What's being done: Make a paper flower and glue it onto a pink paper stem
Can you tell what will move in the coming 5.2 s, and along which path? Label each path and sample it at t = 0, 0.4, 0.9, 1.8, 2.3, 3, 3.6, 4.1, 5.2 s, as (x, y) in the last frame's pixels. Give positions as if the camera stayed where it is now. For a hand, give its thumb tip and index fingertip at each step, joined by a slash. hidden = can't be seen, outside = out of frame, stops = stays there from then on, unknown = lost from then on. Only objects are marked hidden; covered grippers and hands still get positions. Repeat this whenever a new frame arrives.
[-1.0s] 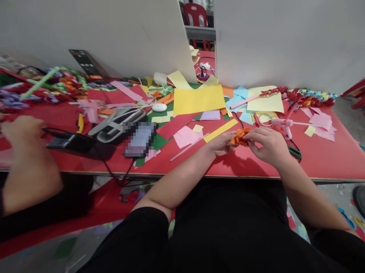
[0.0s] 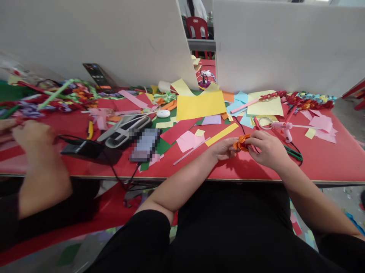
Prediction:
orange and red paper flower: (242, 143) (241, 144) (243, 141) (243, 136) (246, 136) (244, 135) (243, 135) (242, 133) (250, 140)
left hand: (243, 141)/(243, 143) (242, 143)/(243, 142) (244, 138)/(244, 140) (245, 140)/(242, 136) (244, 135)/(241, 137) (245, 137)/(242, 136) (244, 134)/(242, 136) (245, 134)/(241, 135) (250, 144)/(245, 136)
right hand: (249, 146)/(243, 144) (249, 146)/(243, 145) (268, 145)/(263, 139) (257, 150)/(255, 149) (242, 148)/(244, 147) (249, 142)/(248, 142) (247, 142)/(245, 143) (248, 139)/(246, 141) (253, 143)/(256, 137)

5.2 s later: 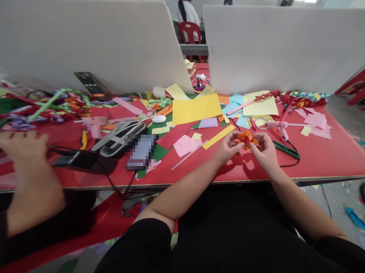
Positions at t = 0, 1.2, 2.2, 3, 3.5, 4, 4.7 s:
orange and red paper flower: (246, 140) (244, 141) (242, 140) (241, 137) (238, 136) (242, 138) (240, 145)
left hand: (247, 145)/(241, 137) (246, 147)/(238, 140) (246, 144)/(237, 140) (243, 140)/(234, 137) (242, 138)/(233, 136) (244, 141)/(237, 135) (242, 138)/(241, 139)
right hand: (250, 143)/(253, 138) (249, 141)/(253, 137) (250, 140)/(250, 134) (249, 138)/(248, 137) (248, 139)/(243, 137) (253, 138)/(252, 135) (256, 143)/(255, 145)

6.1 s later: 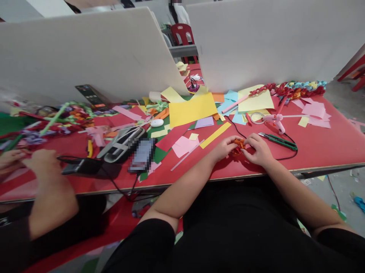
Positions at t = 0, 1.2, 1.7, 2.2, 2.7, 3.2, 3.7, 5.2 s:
right hand: (242, 149)/(244, 147) (246, 141)/(250, 138) (246, 143)/(246, 140) (247, 144)/(247, 142) (248, 144)/(247, 142) (246, 145)/(244, 144) (245, 146)/(243, 146) (245, 145)/(247, 139)

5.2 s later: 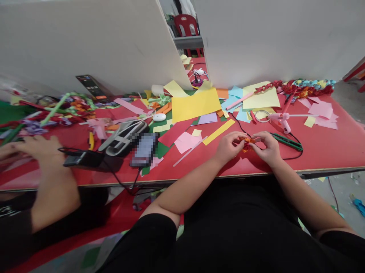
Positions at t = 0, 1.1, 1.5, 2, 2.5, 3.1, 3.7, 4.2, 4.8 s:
right hand: (250, 143)/(252, 138) (251, 143)/(249, 146) (251, 145)/(250, 147) (251, 142)/(253, 141) (254, 139)/(254, 134) (252, 139)/(252, 140) (251, 139)/(252, 137) (254, 141)/(251, 140) (252, 141)/(250, 141)

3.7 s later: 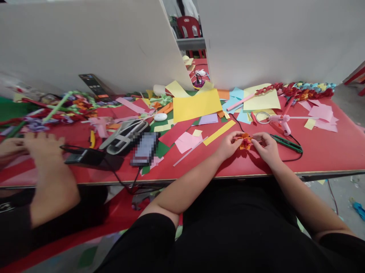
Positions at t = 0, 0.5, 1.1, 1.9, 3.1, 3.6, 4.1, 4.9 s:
left hand: (244, 140)/(245, 136) (245, 139)/(246, 135) (245, 136)/(247, 135) (246, 144)/(249, 137) (241, 141)/(241, 143) (242, 142)/(241, 143) (241, 145)/(244, 143) (242, 144)/(246, 137)
right hand: (251, 140)/(252, 138) (254, 142)/(251, 141) (252, 142)/(250, 142) (250, 144)/(247, 143) (244, 144)/(242, 145) (244, 144)/(243, 145) (246, 145)/(245, 144) (248, 145)/(248, 145)

